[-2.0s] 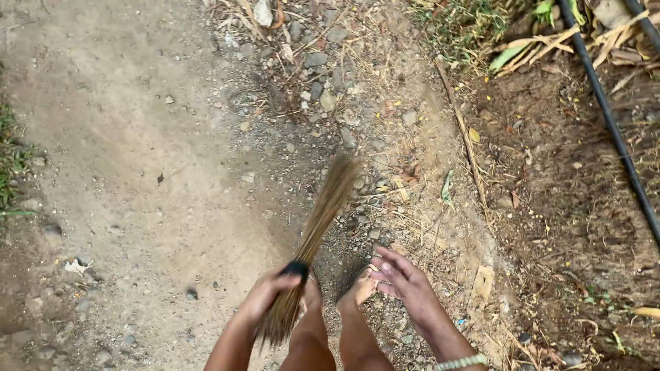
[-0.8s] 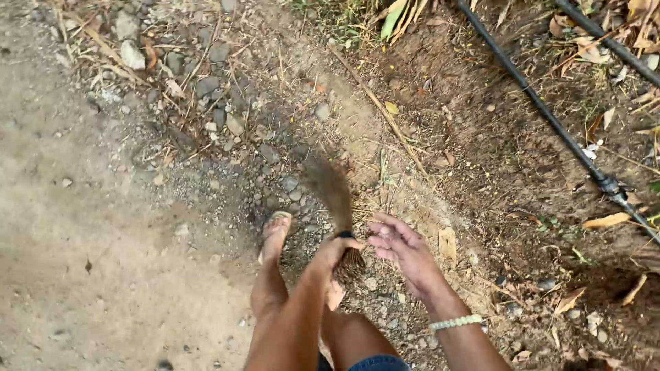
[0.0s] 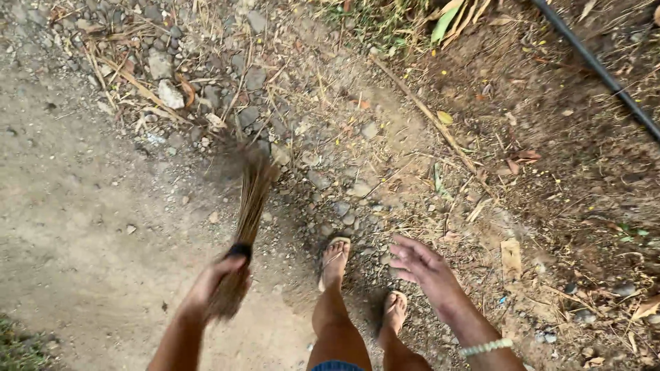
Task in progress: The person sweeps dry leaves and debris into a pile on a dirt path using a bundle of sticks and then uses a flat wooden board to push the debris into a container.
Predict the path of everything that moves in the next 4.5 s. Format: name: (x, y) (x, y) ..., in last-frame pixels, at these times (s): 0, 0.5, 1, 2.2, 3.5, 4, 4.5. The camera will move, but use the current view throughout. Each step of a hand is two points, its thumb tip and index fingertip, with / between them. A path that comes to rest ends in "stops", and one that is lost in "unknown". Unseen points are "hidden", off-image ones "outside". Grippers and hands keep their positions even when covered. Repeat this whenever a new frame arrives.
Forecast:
stick broom with black band: (246, 229) (291, 193) (296, 220) (494, 272) (586, 269) outside outside
left hand: (230, 264)/(237, 270) (301, 232)/(294, 221) (321, 248)/(319, 256) (501, 301)/(494, 307) (588, 304)/(554, 291) outside outside
right hand: (405, 251)/(394, 240) (393, 246)/(382, 234) (436, 256)/(424, 240) (634, 323)/(608, 303) outside outside outside

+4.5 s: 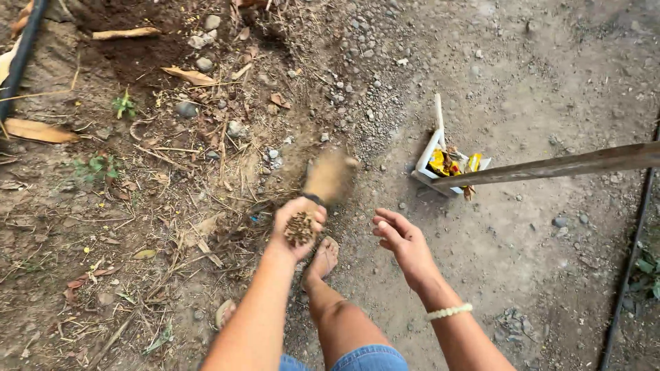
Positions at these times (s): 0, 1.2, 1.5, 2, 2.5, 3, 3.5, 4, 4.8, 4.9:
stick broom with black band: (318, 193) (294, 66) (224, 132) (243, 235) (240, 242) (290, 110) (341, 57) (382, 38) outside outside
left hand: (309, 202)/(317, 207) (283, 107)/(280, 94) (232, 153)/(238, 160) (218, 261)/(237, 262) (233, 278)/(256, 280) (299, 131)/(301, 131) (350, 69)/(348, 75) (384, 48)/(381, 56) (469, 9)/(462, 18) outside/(458, 11)
right hand: (379, 225)/(375, 211) (346, 142)/(346, 137) (335, 135)/(334, 130) (328, 186)/(324, 178) (305, 187)/(301, 179) (327, 114)/(331, 107) (373, 69)/(376, 70) (426, 79)/(423, 83) (487, 51)/(478, 57) (497, 36)/(488, 42)

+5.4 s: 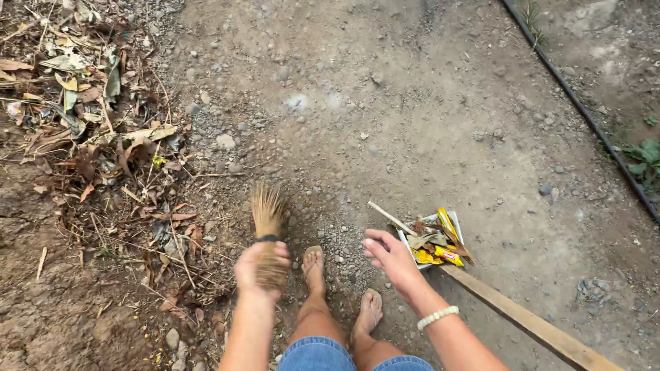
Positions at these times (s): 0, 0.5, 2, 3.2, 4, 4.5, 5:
stick broom with black band: (268, 230) (235, 181) (386, 155) (465, 185) (474, 98) (522, 21) outside
white dustpan with long wooden handle: (433, 244) (433, 244) (433, 244) (427, 232) (449, 121) (495, 86) (486, 92)
left hand: (268, 242)/(277, 240) (217, 197)/(234, 195) (382, 175)/(391, 181) (466, 201)/(451, 192) (472, 115)/(453, 108) (519, 34)/(489, 38) outside
right hand: (368, 242)/(365, 233) (333, 223)/(333, 215) (423, 208)/(418, 203) (499, 305)/(505, 299) (532, 160)/(540, 157) (581, 105)/(589, 106) (574, 99)/(578, 102)

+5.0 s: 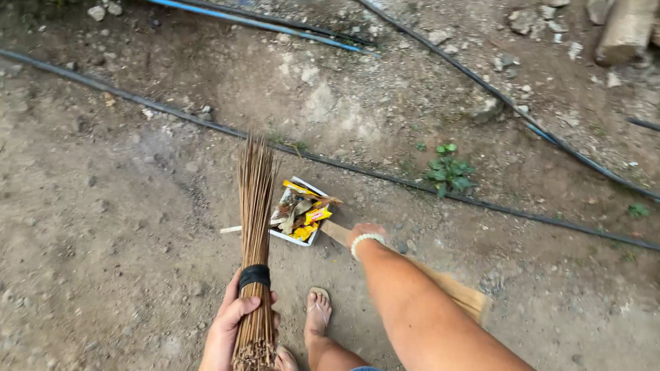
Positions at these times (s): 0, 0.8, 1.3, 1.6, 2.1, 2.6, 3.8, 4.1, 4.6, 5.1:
stick broom with black band: (256, 253) (182, 185) (194, 115) (206, 69) outside outside outside outside outside outside
white dustpan with long wooden handle: (302, 214) (259, 176) (246, 105) (245, 58) (216, 3) (109, 16) outside outside outside outside
left hand: (252, 300)/(248, 269) (162, 253)/(171, 222) (168, 184)/(171, 161) (179, 123)/(183, 107) (136, 30)/(138, 13) (16, 59)/(19, 50) outside outside outside outside
right hand: (355, 252)/(362, 244) (342, 237)/(351, 226) (318, 189)/(335, 176) (311, 142)/(327, 134) (298, 106)/(309, 103) (237, 110)/(252, 106) (3, 21)/(27, 27) outside/(12, 17) outside/(7, 34) outside

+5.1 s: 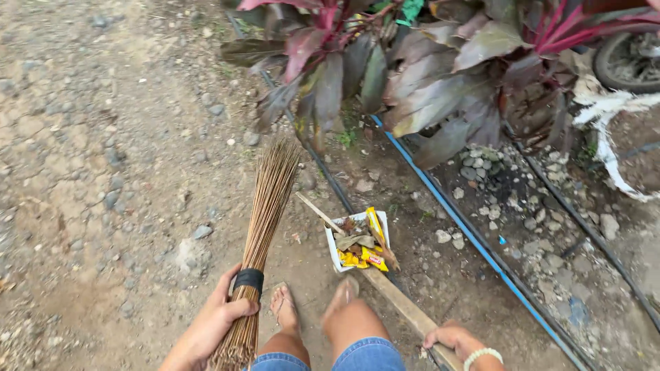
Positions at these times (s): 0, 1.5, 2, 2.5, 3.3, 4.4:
stick broom with black band: (257, 251) (328, 145) (360, 149) (357, 171) (362, 202) (408, 234)
white dustpan with long wooden handle: (360, 245) (401, 197) (407, 202) (415, 206) (421, 203) (447, 241)
left hand: (256, 303)/(245, 269) (323, 174)/(313, 161) (358, 175)/(351, 161) (350, 199)/(345, 178) (360, 217)/(352, 208) (407, 247)/(395, 239)
right hand: (429, 346)/(432, 344) (435, 267)/(440, 257) (430, 261)/(438, 253) (428, 256)/(436, 252) (428, 254)/(436, 248) (457, 282)/(466, 279)

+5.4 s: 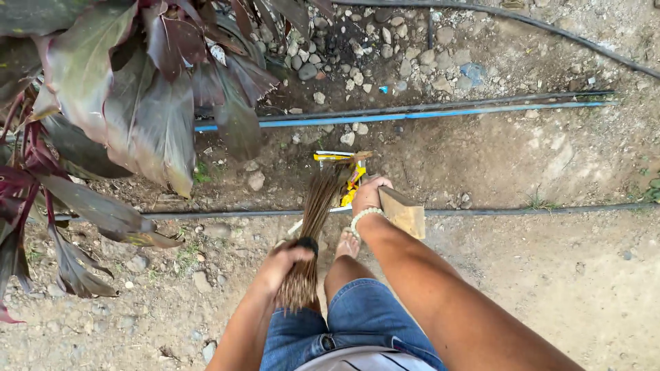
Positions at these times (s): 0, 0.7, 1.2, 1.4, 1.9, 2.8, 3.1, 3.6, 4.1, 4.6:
stick broom with black band: (309, 235) (353, 220) (329, 222) (343, 213) (331, 224) (319, 211) (344, 232) (328, 244) (352, 240) (368, 229)
white dustpan with long wooden handle: (345, 185) (361, 179) (364, 171) (367, 173) (375, 170) (364, 171) (364, 172) (370, 171) (367, 171) (366, 175)
left hand: (308, 252)/(309, 246) (368, 241)/(363, 232) (345, 243)/(332, 232) (352, 237)/(344, 227) (337, 249)/(327, 235) (340, 243)/(317, 227) (356, 261)/(331, 239) (345, 264)/(327, 255) (366, 263)/(350, 250) (386, 251)/(374, 240)
right hand: (370, 198)/(375, 186) (391, 199)/(394, 186) (397, 206)/(398, 190) (395, 205)/(396, 191) (402, 199)/(399, 188) (396, 205)/(398, 194) (394, 207)/(397, 195) (412, 190)/(412, 180) (398, 196)/(398, 186) (395, 202)/(396, 190)

